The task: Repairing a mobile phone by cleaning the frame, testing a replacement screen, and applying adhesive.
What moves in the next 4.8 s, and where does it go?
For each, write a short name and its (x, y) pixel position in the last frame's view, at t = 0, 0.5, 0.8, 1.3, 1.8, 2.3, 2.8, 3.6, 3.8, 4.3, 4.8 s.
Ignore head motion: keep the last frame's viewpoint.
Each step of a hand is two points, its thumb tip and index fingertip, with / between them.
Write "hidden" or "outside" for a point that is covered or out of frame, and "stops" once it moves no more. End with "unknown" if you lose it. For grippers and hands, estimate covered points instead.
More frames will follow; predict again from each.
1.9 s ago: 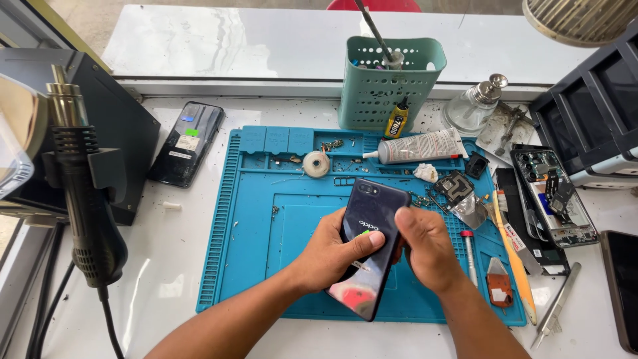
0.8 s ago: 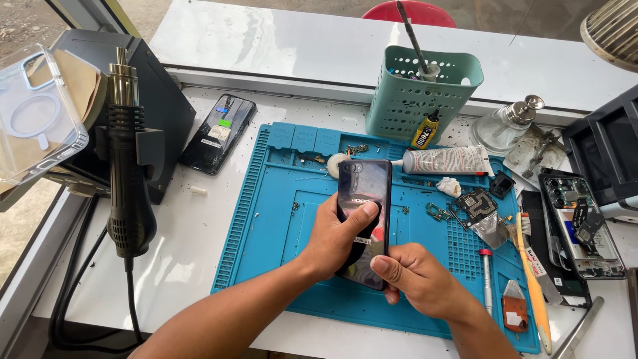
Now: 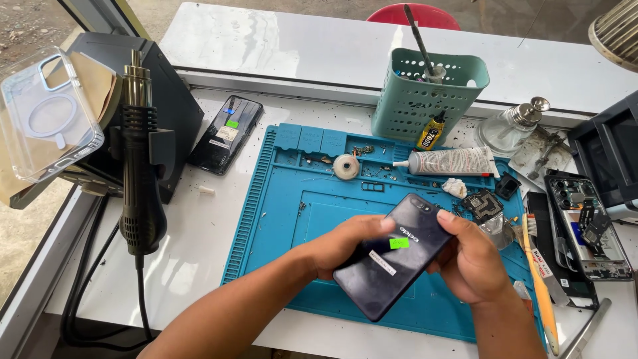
dark purple Oppo phone: (393, 256) (395, 204) (395, 193) (393, 187) (396, 196) (391, 202) (389, 206) (376, 200) (369, 204) (369, 207) (389, 233)
left hand: (392, 222)/(407, 241) (378, 206)/(400, 211) (396, 226)/(409, 225) (374, 199)/(381, 196) (368, 194)/(380, 194) (366, 189)/(385, 192) (366, 189)/(390, 189) (351, 185)/(376, 186) (348, 183)/(369, 186) (356, 183)/(364, 203) (382, 206)/(386, 222)
right hand: (443, 214)/(423, 230) (447, 220)/(425, 212) (442, 224)/(425, 218) (407, 240)/(405, 231) (424, 228)/(397, 231) (385, 261)/(384, 271) (377, 268)/(370, 266) (394, 246)/(380, 259) (380, 256)/(386, 277) (370, 265)/(383, 282) (397, 247)/(395, 269)

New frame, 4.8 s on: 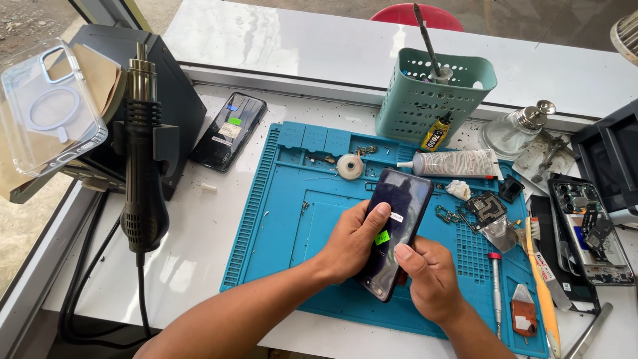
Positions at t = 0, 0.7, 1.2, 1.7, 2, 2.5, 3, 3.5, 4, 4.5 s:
dark purple Oppo phone: (393, 233) (400, 243) (401, 242) (403, 245) (399, 238) (402, 238) (405, 227) (419, 224) (413, 223) (410, 253)
left hand: (386, 206)/(389, 222) (395, 216)/(399, 232) (392, 215)/(395, 230) (402, 216)/(394, 251) (398, 214)/(404, 252) (404, 210)/(404, 236) (401, 216)/(401, 215) (395, 222)/(419, 211) (390, 213)/(410, 224) (403, 241)/(417, 223)
right hand: (401, 248)/(398, 269) (423, 236)/(423, 269) (422, 238)/(421, 267) (438, 235)/(416, 245) (427, 234)/(412, 228) (424, 232)/(415, 232) (431, 227)/(423, 226) (436, 210)/(418, 207) (433, 206)/(419, 205) (441, 206)/(440, 193)

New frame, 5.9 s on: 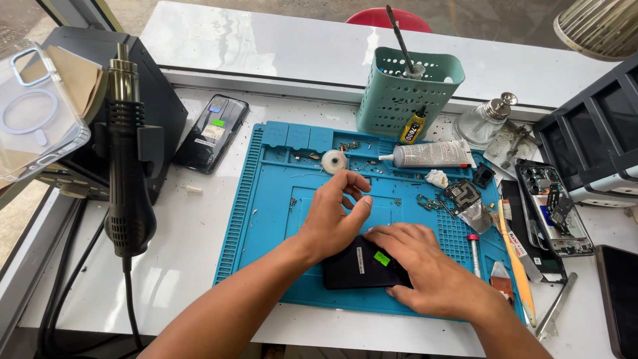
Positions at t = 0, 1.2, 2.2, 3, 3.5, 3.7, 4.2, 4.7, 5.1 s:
silver B-7000 glue tube: (433, 155) (442, 153) (447, 176) (459, 193) (450, 198) (449, 202) (466, 232) (460, 240) (469, 232)
small white glue tube cap: (386, 158) (386, 158) (396, 207) (389, 230) (392, 231) (393, 244) (391, 235) (392, 231) (393, 228)
left hand: (368, 198)/(368, 189) (372, 212)/(377, 207) (395, 229)/(387, 215) (394, 235)/(390, 230) (397, 240)/(390, 236) (401, 254)/(387, 247) (397, 241)/(396, 233) (390, 228)/(383, 251) (396, 235)/(397, 223)
right hand: (393, 293)/(366, 238) (407, 177)/(392, 146) (409, 196)/(417, 190) (413, 250)/(417, 237) (418, 239)/(501, 211) (429, 238)/(507, 209) (443, 240)/(432, 217) (438, 249)/(431, 213) (453, 235)/(440, 212)

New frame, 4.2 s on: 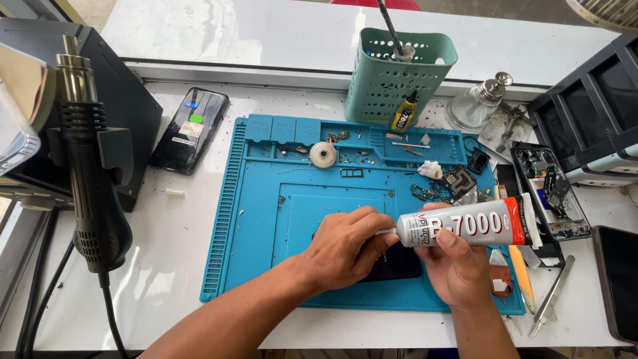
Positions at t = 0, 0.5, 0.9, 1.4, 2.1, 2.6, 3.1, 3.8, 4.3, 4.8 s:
dark purple Oppo phone: (389, 264) (389, 264) (389, 264) (389, 264) (389, 264) (389, 264) (389, 264) (392, 252) (401, 248) (393, 218)
silver B-7000 glue tube: (465, 224) (459, 233) (468, 224) (473, 233) (464, 233) (510, 232) (506, 234) (509, 234) (515, 236) (526, 241)
small white glue tube cap: (386, 231) (387, 227) (387, 224) (387, 228) hidden hidden (341, 189) (340, 194) stops
left hand: (392, 238)/(391, 228) (385, 224)/(378, 247) (391, 231)/(392, 218) (398, 250)/(396, 222) (385, 229)/(373, 246) (323, 160)/(334, 167) (346, 191)/(344, 188) (375, 291)/(382, 230) (376, 281)/(383, 232) (352, 235)/(365, 216)
right hand: (441, 233)/(428, 208) (436, 243)/(428, 205) (451, 227)/(436, 203) (463, 247)/(457, 223) (465, 232)/(451, 215) (515, 222)/(495, 216) (509, 226)/(495, 213) (509, 227)/(495, 213) (517, 229)/(503, 214) (528, 234)/(514, 221)

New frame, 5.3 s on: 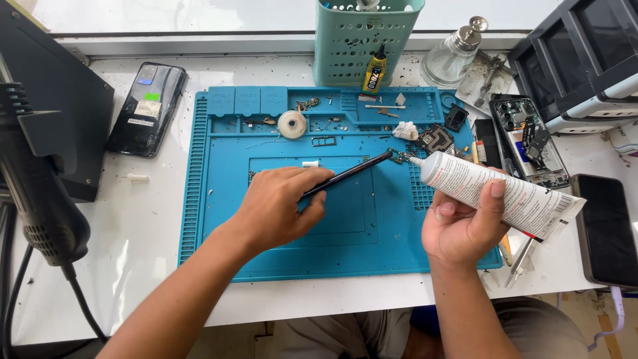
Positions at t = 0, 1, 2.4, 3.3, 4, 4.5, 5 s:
dark purple Oppo phone: (339, 177) (263, 176) (280, 190) (276, 189) (284, 188) stops
silver B-7000 glue tube: (498, 193) (447, 239) (426, 259) (419, 256) (422, 256) (424, 255) (429, 255)
left hand: (320, 193)/(336, 175) (318, 222)/(338, 190) (325, 235)/(347, 195) (325, 232)/(348, 197) (327, 239)/(348, 200) (328, 240)/(350, 203) (332, 237)/(351, 204)
right hand: (496, 188)/(489, 174) (426, 239)/(435, 212) (401, 260)/(410, 235) (390, 257)/(401, 233) (391, 255)/(406, 233) (392, 255)/(405, 232) (399, 253)/(410, 231)

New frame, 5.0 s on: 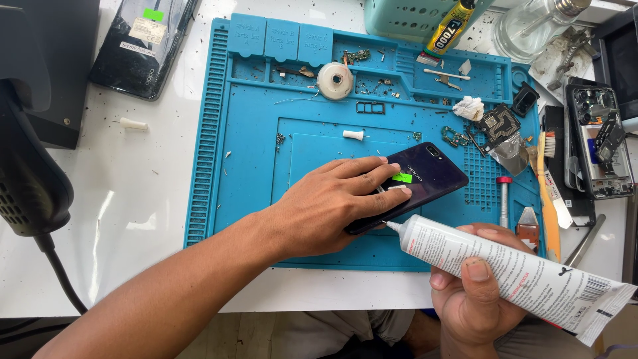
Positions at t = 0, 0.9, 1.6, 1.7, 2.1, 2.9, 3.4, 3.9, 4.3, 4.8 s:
silver B-7000 glue tube: (512, 272) (511, 273) (520, 269) (521, 268) (527, 269) (536, 269) (539, 267) (541, 264) (542, 264) (547, 260)
right hand: (473, 265)/(484, 236) (472, 265)/(480, 236) (481, 262)/(487, 235) (484, 261)/(490, 234) (488, 260)/(493, 232) (499, 252)/(501, 229) (507, 252)/(510, 231) (511, 249)/(515, 229) (514, 247)/(517, 231) (520, 243)/(524, 228)

